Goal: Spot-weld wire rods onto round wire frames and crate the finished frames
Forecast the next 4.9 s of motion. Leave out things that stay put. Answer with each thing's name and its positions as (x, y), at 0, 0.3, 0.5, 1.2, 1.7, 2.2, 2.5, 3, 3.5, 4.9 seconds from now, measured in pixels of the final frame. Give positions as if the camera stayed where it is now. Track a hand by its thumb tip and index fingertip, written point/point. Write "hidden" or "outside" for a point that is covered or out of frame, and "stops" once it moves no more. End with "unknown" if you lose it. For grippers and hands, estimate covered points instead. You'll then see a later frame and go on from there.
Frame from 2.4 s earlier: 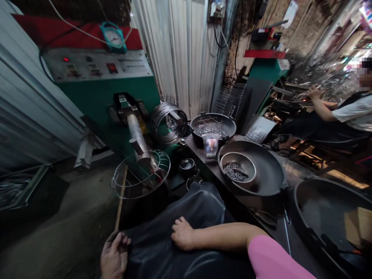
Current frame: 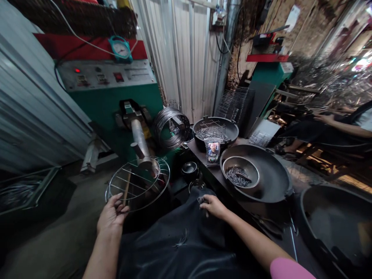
round wire frame: (138, 183) (139, 184) (140, 184) (140, 184) (140, 181) (143, 179) (145, 178) (144, 176) (145, 175) (144, 181)
short wire rod: (202, 201) (196, 227) (199, 214) (197, 200) (162, 189) (167, 175) (158, 186) (156, 182) (155, 179) hidden
left hand: (124, 194)/(114, 201) (124, 195)/(114, 204) (125, 196)/(115, 204) (127, 194)/(118, 203) (124, 192)/(115, 201) (126, 190)/(119, 199) (131, 189)/(123, 195) (130, 187)/(124, 196) (132, 183)/(126, 193) (125, 187)/(123, 189)
right hand: (201, 207)/(199, 206) (199, 228)/(195, 227) (201, 216)/(199, 215) (197, 200)/(196, 200) (163, 189)/(163, 189) (169, 175)/(167, 175) (159, 188)/(158, 189) (158, 183)/(157, 184) (157, 179)/(157, 181) (204, 212)/(200, 212)

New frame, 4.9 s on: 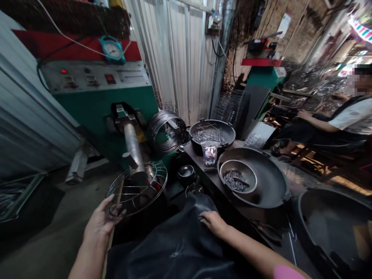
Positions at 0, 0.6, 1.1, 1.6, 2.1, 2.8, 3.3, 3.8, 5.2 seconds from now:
short wire rod: hidden (203, 214) (177, 191) (160, 181) (176, 181) (153, 191) (151, 190) (152, 188) hidden
left hand: (115, 197)/(114, 199) (119, 196)/(112, 203) (121, 196)/(112, 205) (121, 196)/(113, 206) (121, 198)/(113, 211) (121, 195)/(114, 205) (119, 195)/(113, 205) (119, 195)/(114, 205) (109, 191)/(107, 194)
right hand: (201, 220)/(197, 220) (204, 215)/(199, 216) (179, 194)/(177, 194) (160, 182)/(158, 182) (179, 180)/(178, 180) (154, 192)/(152, 194) (153, 191)/(151, 192) (154, 189)/(151, 191) (197, 218)/(189, 215)

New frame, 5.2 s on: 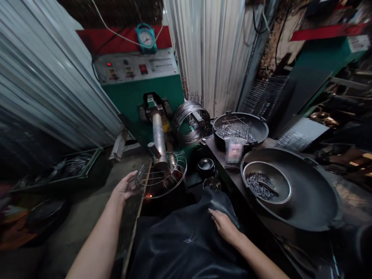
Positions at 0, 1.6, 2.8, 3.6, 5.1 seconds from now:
left hand: (139, 174)/(137, 176) (146, 186)/(140, 189) (148, 180)/(143, 184) (140, 216)/(138, 216) (145, 181)/(142, 183)
right hand: (213, 218)/(205, 213) (175, 185)/(172, 186) (173, 177)/(172, 178) (194, 237)/(194, 238) (214, 221)/(209, 220)

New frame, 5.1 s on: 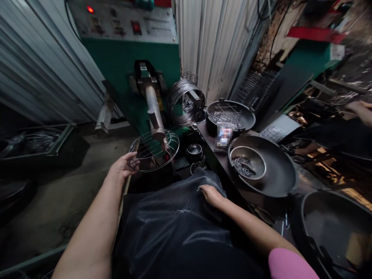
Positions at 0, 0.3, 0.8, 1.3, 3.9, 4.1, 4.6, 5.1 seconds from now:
short wire rod: (199, 188) (200, 181) (188, 170) (168, 155) hidden hidden hidden hidden
short wire rod: hidden hidden hidden hidden hidden (176, 163) (165, 157) (166, 154)
left hand: (137, 154)/(135, 156) (139, 154)/(135, 156) (138, 152)/(130, 155) (138, 153)/(133, 153) (135, 149)/(128, 154) (138, 148)/(132, 151) (141, 147)/(134, 147) (141, 146)/(136, 148)
right hand: (203, 192)/(198, 191) (202, 188)/(198, 184) (188, 172)/(186, 170) (170, 155)/(169, 155) (200, 185)/(198, 188) (179, 165)/(178, 166) (166, 157)/(166, 158) (167, 154)/(167, 155)

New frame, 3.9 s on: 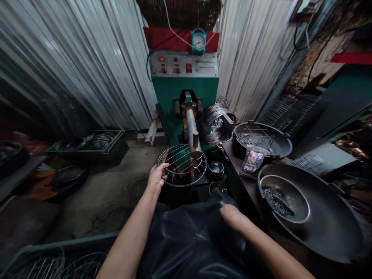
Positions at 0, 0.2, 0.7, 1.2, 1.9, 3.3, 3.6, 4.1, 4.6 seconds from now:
short wire rod: hidden (204, 184) (194, 175) (195, 173) hidden hidden hidden hidden hidden
short wire rod: hidden hidden hidden hidden hidden (215, 218) (195, 180) (194, 176) (195, 174)
left hand: (169, 163)/(163, 166) (173, 163)/(166, 164) (175, 162)/(169, 161) (176, 162)/(170, 162) (175, 163)/(171, 165) (174, 164)/(167, 167) stops
right hand: (223, 213)/(221, 216) (207, 187)/(205, 187) (195, 176)/(194, 177) (196, 173)/(195, 174) (202, 228)/(200, 225) (216, 220)/(214, 223) (198, 182)/(195, 180) (195, 177)/(193, 177) (196, 175)/(193, 176)

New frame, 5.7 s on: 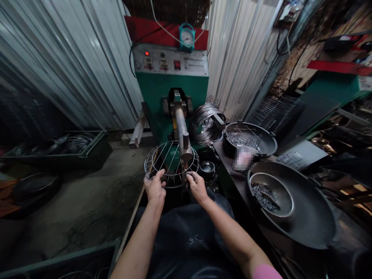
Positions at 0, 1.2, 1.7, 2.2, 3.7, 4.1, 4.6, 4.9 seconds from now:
round wire frame: (171, 164) (176, 164) (179, 172) (182, 180) (186, 182) (188, 182) (187, 183) (185, 183)
left hand: (164, 170)/(155, 171) (171, 155)/(160, 148) unknown
right hand: (187, 175)/(184, 176) (211, 199)/(208, 195) (214, 197)/(211, 195) (196, 175)/(194, 175) (191, 174)/(191, 176) (193, 172)/(192, 175) (192, 182)/(193, 184) (193, 181)/(193, 183)

